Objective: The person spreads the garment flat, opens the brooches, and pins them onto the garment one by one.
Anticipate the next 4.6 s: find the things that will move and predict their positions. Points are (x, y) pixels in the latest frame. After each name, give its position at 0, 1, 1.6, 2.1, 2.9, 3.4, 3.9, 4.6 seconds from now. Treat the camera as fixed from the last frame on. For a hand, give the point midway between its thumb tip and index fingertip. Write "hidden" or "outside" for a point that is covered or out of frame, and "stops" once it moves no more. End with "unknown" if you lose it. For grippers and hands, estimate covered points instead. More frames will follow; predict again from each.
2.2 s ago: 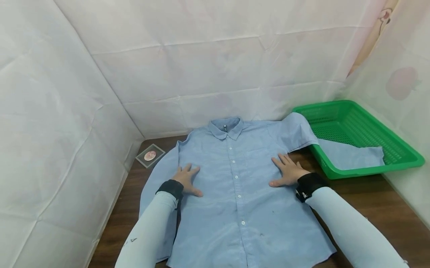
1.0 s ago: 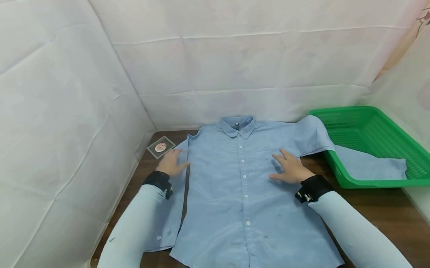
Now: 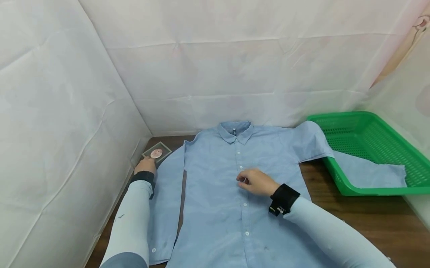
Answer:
gray-framed transparent display case: (157, 153) (157, 150) (204, 155) (227, 162) (239, 167) (248, 161) (240, 167) (230, 175)
round pink brooch: (157, 153) (156, 149) (202, 155) (224, 162) (236, 165) (244, 158) (238, 165) (227, 173)
left hand: (150, 167) (156, 161) (200, 171) (226, 179) (229, 185) (228, 182) (227, 178) (229, 181)
right hand: (237, 184) (235, 186) (238, 174) (238, 172) (246, 168) (255, 162) (251, 168) (242, 170)

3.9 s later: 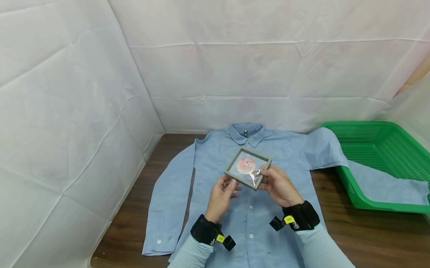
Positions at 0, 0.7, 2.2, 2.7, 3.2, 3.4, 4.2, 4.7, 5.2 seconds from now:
gray-framed transparent display case: (248, 168) (237, 176) (234, 185) (234, 185) (238, 183) (239, 184) (234, 178) (236, 178) (238, 179)
round pink brooch: (246, 166) (235, 174) (234, 184) (236, 183) (238, 183) (237, 184) (233, 176) (234, 176) (238, 178)
left hand: (234, 179) (236, 182) (236, 191) (237, 192) (234, 191) (232, 191) (226, 184) (228, 184) (231, 186)
right hand: (259, 171) (250, 172) (238, 195) (239, 195) (239, 196) (238, 197) (250, 182) (249, 181) (251, 176)

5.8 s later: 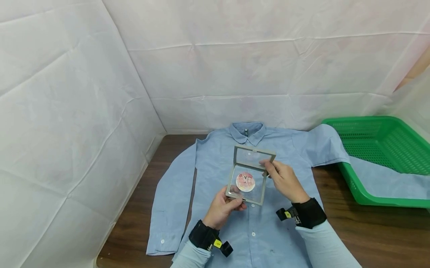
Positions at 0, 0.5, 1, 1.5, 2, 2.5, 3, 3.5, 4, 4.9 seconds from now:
gray-framed transparent display case: (249, 177) (253, 179) (253, 181) (247, 176) (246, 174) (247, 174) (248, 174) (237, 173) (227, 169) (229, 171)
round pink brooch: (245, 182) (250, 186) (250, 188) (245, 184) (245, 180) (247, 181) (248, 182) (250, 179) (262, 173) (265, 183)
left hand: (241, 197) (241, 195) (238, 195) (234, 192) (235, 189) (237, 189) (237, 190) (229, 188) (217, 184) (219, 185)
right hand: (263, 164) (265, 164) (264, 164) (266, 164) (246, 182) (245, 184) (246, 185) (248, 182) (261, 176) (263, 185)

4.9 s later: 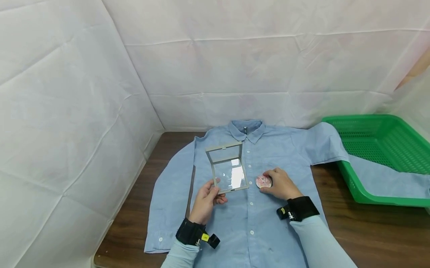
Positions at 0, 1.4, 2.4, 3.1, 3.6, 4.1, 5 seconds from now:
gray-framed transparent display case: (228, 169) (249, 185) (246, 186) (237, 180) stops
left hand: (218, 183) (233, 194) (231, 191) (222, 185) (219, 183) (219, 184) (223, 184)
right hand: (262, 184) (282, 155) (265, 173) (251, 189) (249, 193) (248, 193) (249, 177)

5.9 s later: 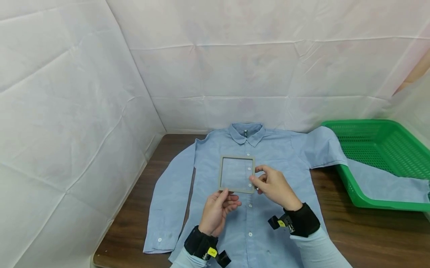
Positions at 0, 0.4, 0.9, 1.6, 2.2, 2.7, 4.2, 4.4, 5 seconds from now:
gray-framed transparent display case: (237, 174) (230, 171) (189, 154) (156, 144) (158, 150) (156, 154) stops
left hand: (230, 191) (220, 185) (178, 168) (148, 156) (149, 160) (146, 164) (153, 165) (166, 163) (225, 184)
right hand: (251, 175) (247, 175) (251, 179) (257, 192) (257, 194) (257, 195) (259, 194) (262, 192) (271, 189)

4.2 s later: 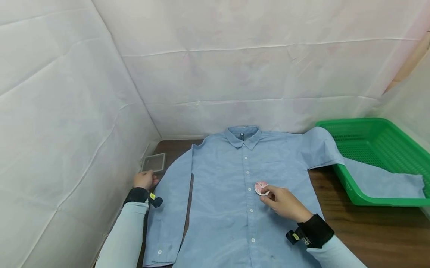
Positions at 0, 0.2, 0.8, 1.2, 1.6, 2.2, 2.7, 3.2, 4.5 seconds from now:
round pink brooch: (262, 188) (262, 187) (262, 188) (262, 188) (262, 187) (262, 187) (263, 188) (262, 180) (253, 179)
left hand: (149, 173) (163, 170) (225, 188) (243, 189) (248, 189) (249, 190) (248, 191) (249, 188) (256, 179)
right hand: (260, 197) (262, 196) (271, 191) (262, 188) (260, 189) (261, 190) (261, 191) (260, 182) (256, 174)

